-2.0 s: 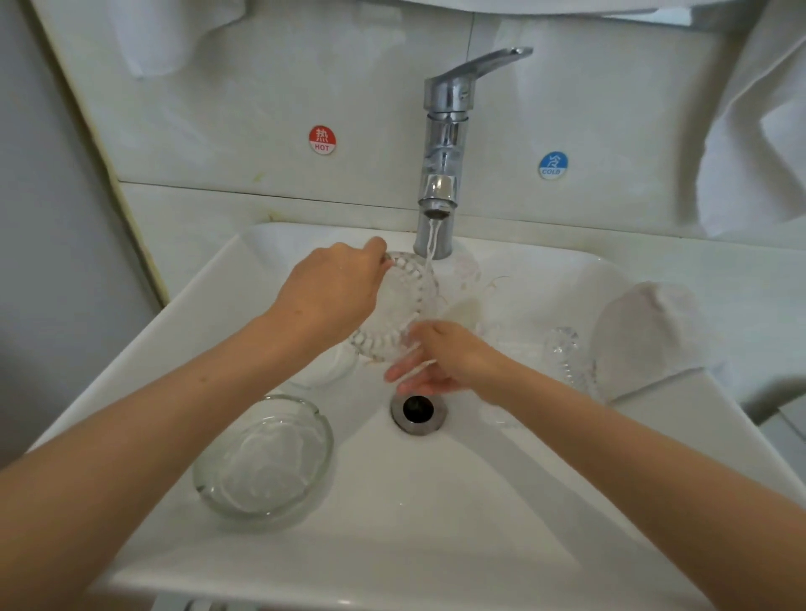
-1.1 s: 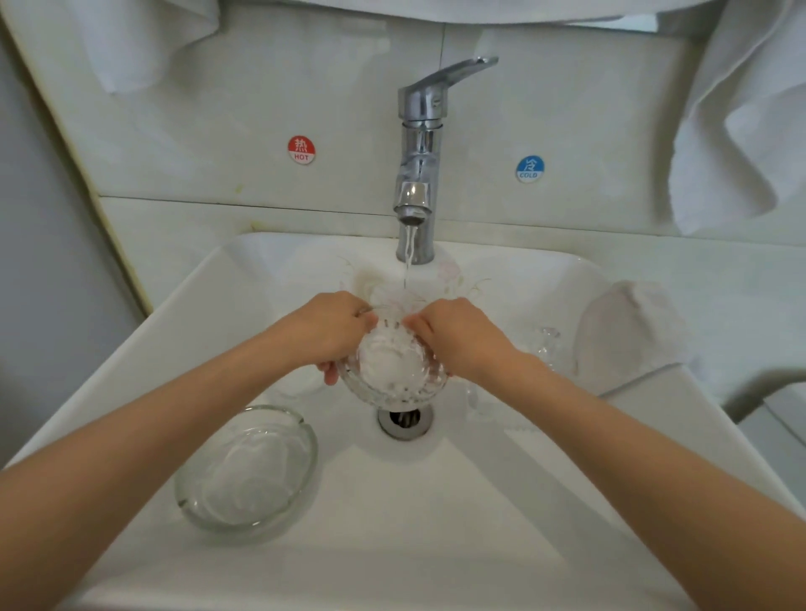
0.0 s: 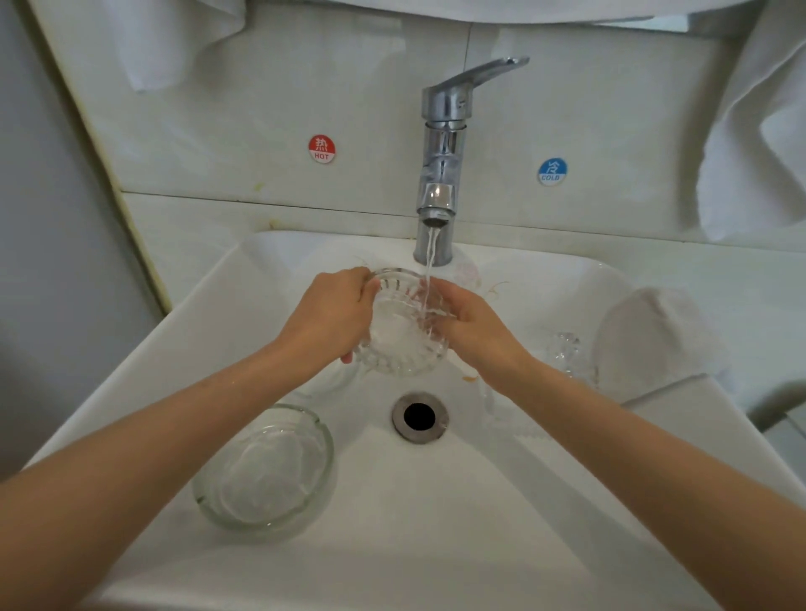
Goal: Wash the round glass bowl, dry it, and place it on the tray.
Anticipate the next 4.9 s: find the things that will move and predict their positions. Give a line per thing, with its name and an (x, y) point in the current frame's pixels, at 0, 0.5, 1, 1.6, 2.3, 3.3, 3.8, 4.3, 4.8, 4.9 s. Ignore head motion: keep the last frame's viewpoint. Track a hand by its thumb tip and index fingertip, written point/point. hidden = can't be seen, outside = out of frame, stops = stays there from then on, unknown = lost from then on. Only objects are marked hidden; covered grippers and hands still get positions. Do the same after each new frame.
round ribbed glass bowl: (401, 321) (417, 327) (430, 301) (421, 313) (425, 316) (444, 321) (440, 328) (435, 312) (438, 289) (433, 294)
left hand: (371, 270)/(372, 297) (391, 285)/(400, 312) (451, 335)/(435, 280) (382, 377)/(408, 314) (373, 355)/(412, 305) (407, 344)/(404, 336) (389, 337)/(394, 345) (380, 314)/(410, 318) (405, 298)/(391, 273) (403, 316)/(415, 306)
right hand: (427, 320)/(404, 284) (441, 297)/(443, 329) (465, 277)/(460, 316) (458, 294)/(446, 326) (463, 295)/(449, 323) (477, 301)/(472, 331) (469, 300)/(466, 330) (462, 272)/(463, 301) (471, 255)/(467, 269) (468, 268)/(459, 281)

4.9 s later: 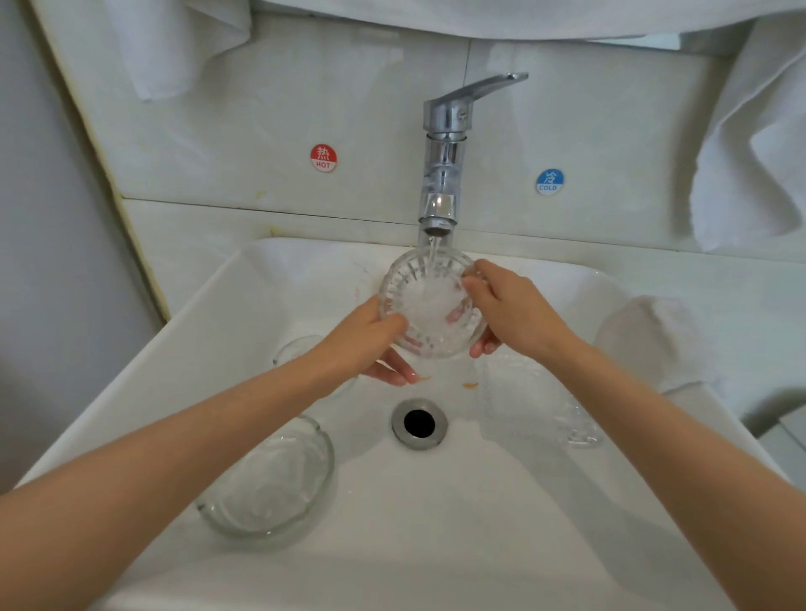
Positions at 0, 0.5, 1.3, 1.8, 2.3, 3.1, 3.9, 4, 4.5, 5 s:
round ribbed glass bowl: (433, 301) (458, 335) (455, 342) (436, 326) (415, 327) (421, 310) (426, 321) (429, 321) (423, 311) (421, 316)
left hand: (404, 323)/(415, 313) (422, 347)/(445, 323) (415, 341)/(446, 318) (399, 305)/(416, 305) (390, 289)/(395, 272) (388, 275)/(394, 253) (394, 290)/(397, 273) (396, 295)/(400, 277) (436, 330)/(384, 281) (401, 311)/(412, 337)
right hand: (468, 275)/(459, 289) (423, 312)/(458, 299) (417, 310)/(452, 317) (446, 315)/(430, 301) (430, 318)/(421, 334) (425, 312)/(406, 328) (400, 348)/(400, 334) (402, 344)/(404, 337) (458, 269)/(463, 337) (462, 278)/(453, 308)

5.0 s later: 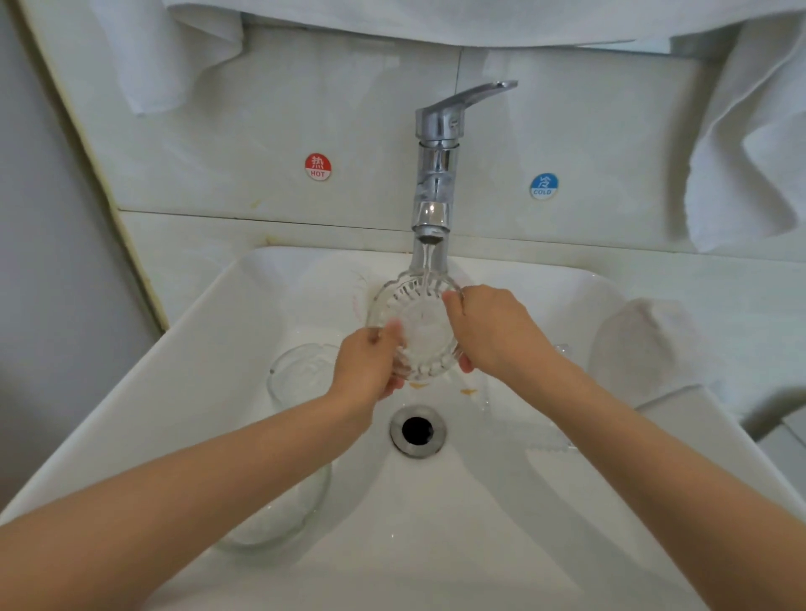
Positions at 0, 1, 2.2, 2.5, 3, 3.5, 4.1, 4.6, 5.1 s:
round ribbed glass bowl: (417, 324) (430, 325) (426, 315) (433, 315) (435, 312) (410, 321) (411, 329) (411, 316) (402, 334)
left hand: (396, 318)/(408, 344) (417, 359)/(447, 292) (397, 343)/(454, 332) (398, 353)/(423, 337) (421, 340)/(428, 297) (412, 328)/(416, 297) (423, 334)/(428, 303) (409, 313)/(413, 286) (414, 323)/(420, 326)
right hand: (457, 284)/(449, 314) (464, 303)/(468, 347) (456, 287)/(448, 338) (460, 295)/(459, 338) (464, 254)/(435, 287) (432, 268)/(411, 293) (444, 279)/(424, 305) (437, 305)/(403, 304) (414, 262)/(405, 290)

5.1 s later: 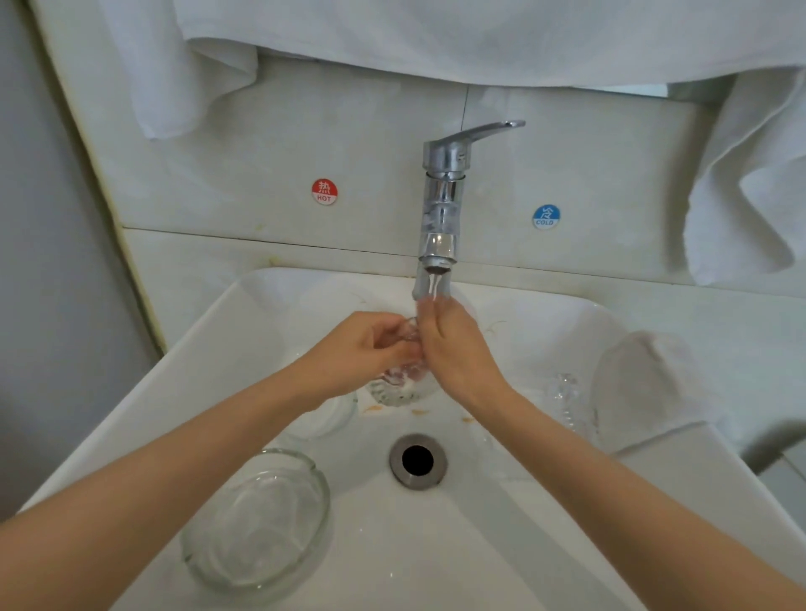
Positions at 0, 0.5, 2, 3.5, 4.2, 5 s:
round ribbed glass bowl: (405, 362) (407, 356) (400, 350) (422, 366) (411, 358) (409, 342)
left hand: (418, 351)/(423, 354) (420, 351)/(427, 349) (410, 343)/(416, 338) (430, 359)/(428, 368) (435, 363)/(433, 351) (391, 309)/(411, 314)
right hand: (419, 290)/(408, 317) (421, 301)/(405, 329) (404, 287)/(394, 307) (449, 295)/(439, 335) (434, 297)/(413, 327) (445, 308)/(421, 341)

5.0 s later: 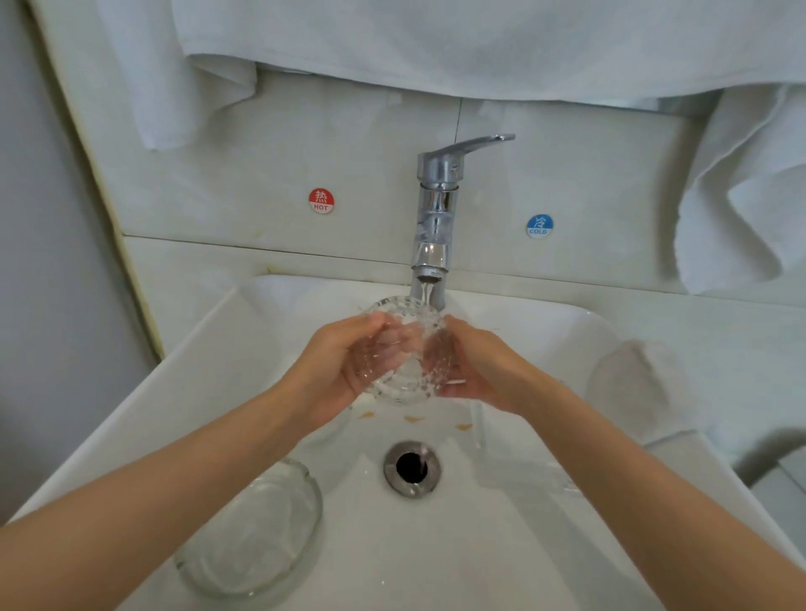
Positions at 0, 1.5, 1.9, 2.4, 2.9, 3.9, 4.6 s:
round ribbed glass bowl: (403, 350) (403, 357) (399, 369) (376, 345) (383, 347) (437, 339) (393, 343)
left hand: (385, 317)/(404, 322) (378, 294)/(418, 319) (397, 305)/(407, 321) (352, 291)/(371, 310) (360, 287)/(377, 310) (407, 334)/(399, 292) (342, 298)/(361, 329)
right hand: (439, 316)/(415, 349) (371, 311)/(394, 308) (399, 312)/(384, 316) (400, 329)/(388, 305) (403, 309)/(389, 287) (465, 310)/(454, 298) (424, 322)/(425, 298)

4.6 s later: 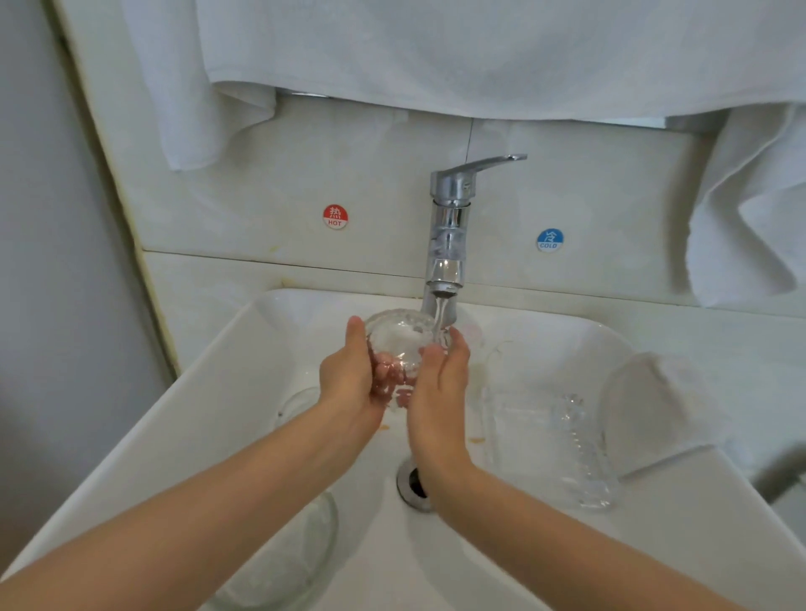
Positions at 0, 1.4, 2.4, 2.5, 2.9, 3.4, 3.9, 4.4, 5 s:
round ribbed glass bowl: (407, 357) (430, 393) (439, 368) (442, 364) (451, 348) (452, 358) (453, 360) (446, 363) (446, 377)
left hand: (356, 312)/(376, 342) (414, 328)/(407, 370) (416, 409)/(457, 360) (390, 420)/(450, 357) (406, 336)/(414, 340) (524, 197)/(528, 134) (511, 225)/(504, 139) (427, 372)/(432, 365) (415, 379)/(435, 374)
right hand: (438, 336)/(438, 312) (450, 330)/(430, 359) (458, 366)/(447, 361) (463, 366)/(458, 354) (482, 349)/(472, 335) (492, 351)/(473, 336) (492, 349)/(472, 340) (480, 356)/(467, 340) (468, 380)/(464, 396)

